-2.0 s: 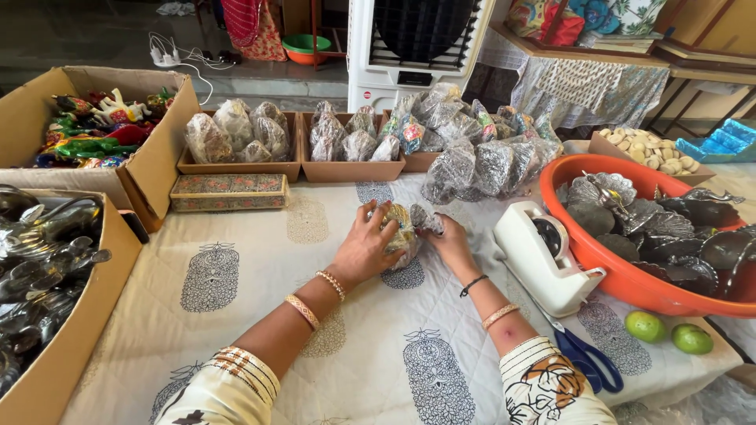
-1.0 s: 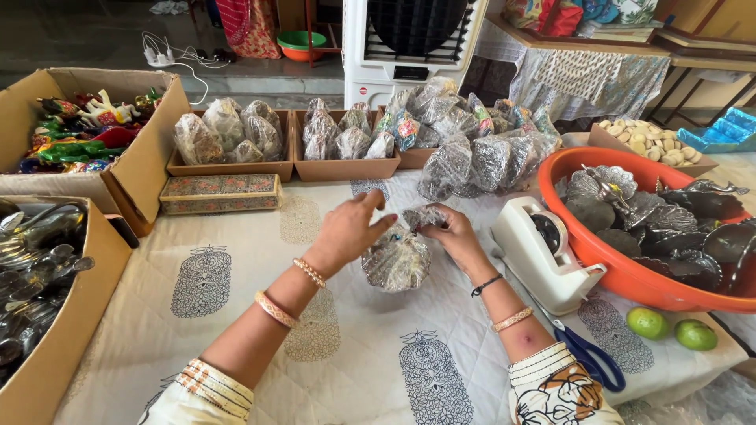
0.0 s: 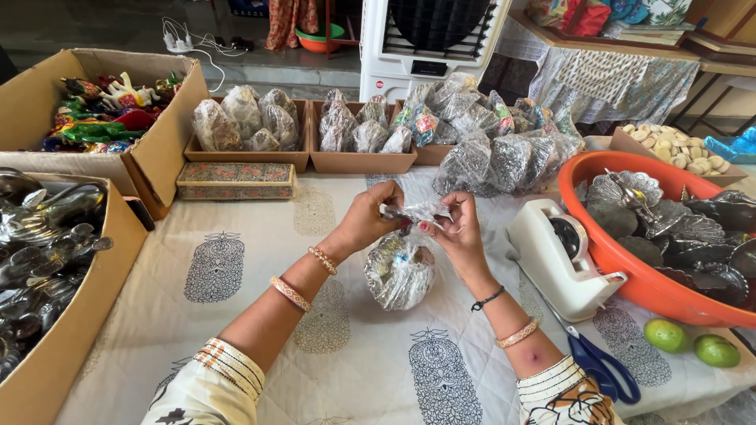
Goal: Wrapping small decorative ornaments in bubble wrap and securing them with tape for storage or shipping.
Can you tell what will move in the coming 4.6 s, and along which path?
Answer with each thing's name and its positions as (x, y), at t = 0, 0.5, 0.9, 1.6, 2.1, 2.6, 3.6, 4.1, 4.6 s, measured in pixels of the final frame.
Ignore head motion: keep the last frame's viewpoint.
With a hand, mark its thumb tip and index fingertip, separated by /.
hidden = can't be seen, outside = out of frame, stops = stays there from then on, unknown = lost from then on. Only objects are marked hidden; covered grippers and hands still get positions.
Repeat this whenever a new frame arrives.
bubble-wrapped ornament: (400, 263) (403, 267) (402, 266) (399, 265) (397, 267) (397, 268) (395, 272) (389, 281) (386, 281)
left hand: (408, 226)/(398, 206) (414, 231)/(416, 204) (412, 229)/(408, 207) (406, 225)/(416, 204) (402, 224)/(401, 215) (410, 219)/(403, 215) (408, 226)/(410, 214) (391, 230)/(396, 226) (386, 233)/(392, 230)
right hand: (426, 225)/(445, 206) (431, 220)/(445, 203) (439, 214)/(449, 195) (423, 226)/(418, 222) (424, 224)/(429, 209) (418, 229)/(422, 215) (418, 231)/(424, 224) (407, 240)/(416, 233) (400, 243)/(409, 235)

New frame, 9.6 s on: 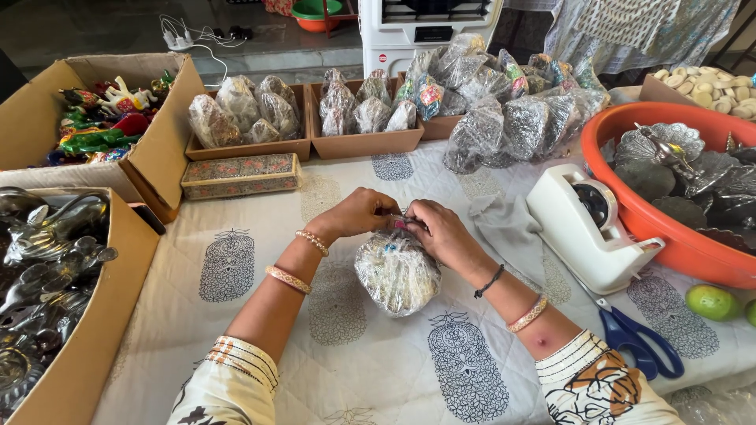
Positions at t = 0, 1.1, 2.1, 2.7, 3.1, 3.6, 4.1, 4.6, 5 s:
piece of clear tape: hidden hidden hidden hidden hidden (647, 246) (640, 259) (618, 276) (543, 272)
right hand: (407, 226)/(414, 216) (411, 230)/(412, 221) (555, 190)/(554, 185) (626, 229)/(634, 225) (635, 229)/(646, 227) (655, 252)/(656, 248) (633, 266)/(629, 265) (621, 281)/(627, 281) (541, 275)/(545, 270)

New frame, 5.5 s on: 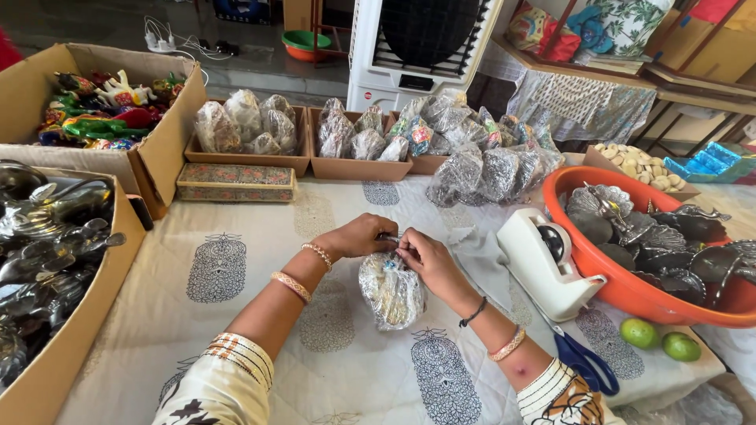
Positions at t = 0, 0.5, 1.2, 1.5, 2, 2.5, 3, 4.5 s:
bubble-wrapped ornament: (392, 288) (396, 288) (399, 289) (399, 287) (391, 285) (424, 258) (410, 246) (400, 248)
left hand: (394, 250)/(393, 240) (394, 247)/(392, 241) (391, 250)/(391, 243) (390, 250)/(389, 242) (392, 248)/(398, 237) (410, 264)/(441, 215) (413, 229)/(412, 215) (386, 233)/(420, 212)
right hand: (398, 252)/(407, 248) (397, 248)/(411, 238) (400, 248)/(410, 236) (400, 253)/(407, 240) (406, 251)/(411, 245) (417, 244)/(402, 231) (433, 238)/(423, 232) (413, 246)/(409, 224)

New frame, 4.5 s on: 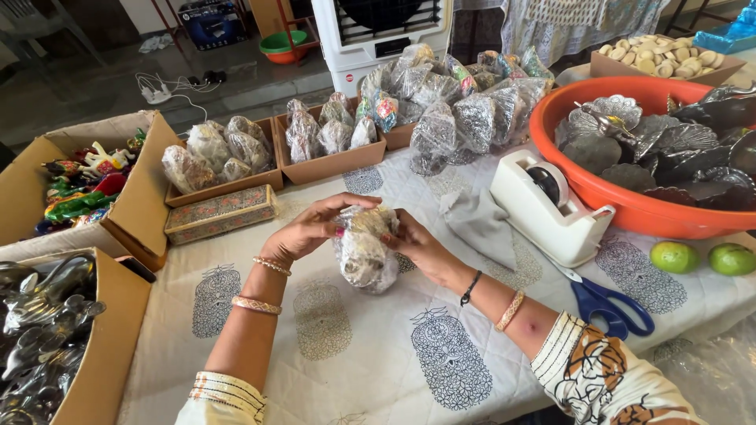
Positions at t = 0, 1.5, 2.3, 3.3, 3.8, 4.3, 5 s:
bubble-wrapped ornament: (367, 247) (388, 255) stops
left hand: (339, 239)/(372, 207) (388, 249)/(383, 221) (389, 247)/(390, 235) (387, 247)/(386, 232) (386, 245)/(384, 231) stops
right hand: (384, 239)/(378, 216) (394, 220)/(396, 219) (400, 216)/(399, 214) (383, 250)/(390, 239) (389, 258)/(397, 248) (395, 278)/(408, 259) (390, 255)/(401, 247)

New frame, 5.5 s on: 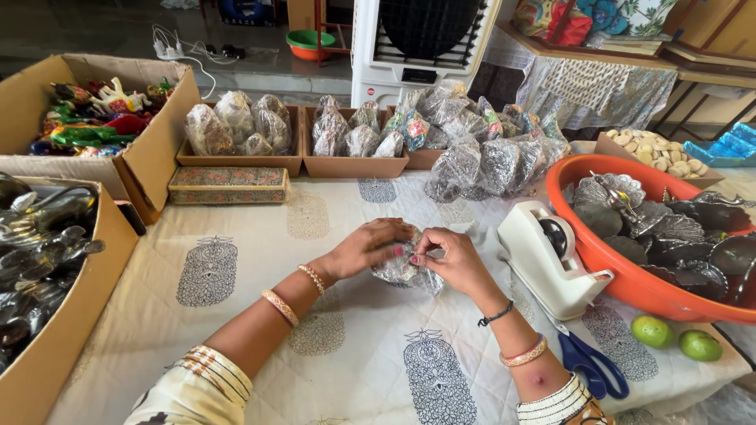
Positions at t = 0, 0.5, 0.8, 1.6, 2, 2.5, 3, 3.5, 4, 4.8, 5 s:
piece of clear tape: hidden hidden hidden hidden hidden hidden hidden (610, 276) (599, 292) (469, 258) (424, 237)
left hand: (401, 261)/(410, 236) (400, 261)/(395, 250) (401, 265)/(395, 251) (405, 258)/(395, 251) (407, 260)/(406, 240) (409, 260)/(405, 243) (407, 262)/(393, 256) (407, 262)/(393, 257) (406, 264)/(394, 258) (410, 260)/(399, 257) (407, 262)/(398, 254)
right hand: (415, 260)/(425, 253) (415, 258)/(426, 252) (415, 254)/(424, 247) (415, 251)/(415, 240) (505, 238)/(511, 234) (598, 267)/(605, 267) (593, 270)/(604, 271) (613, 280)/(618, 279) (597, 296)/(594, 296) (470, 263)/(473, 265) (425, 240)/(431, 240)

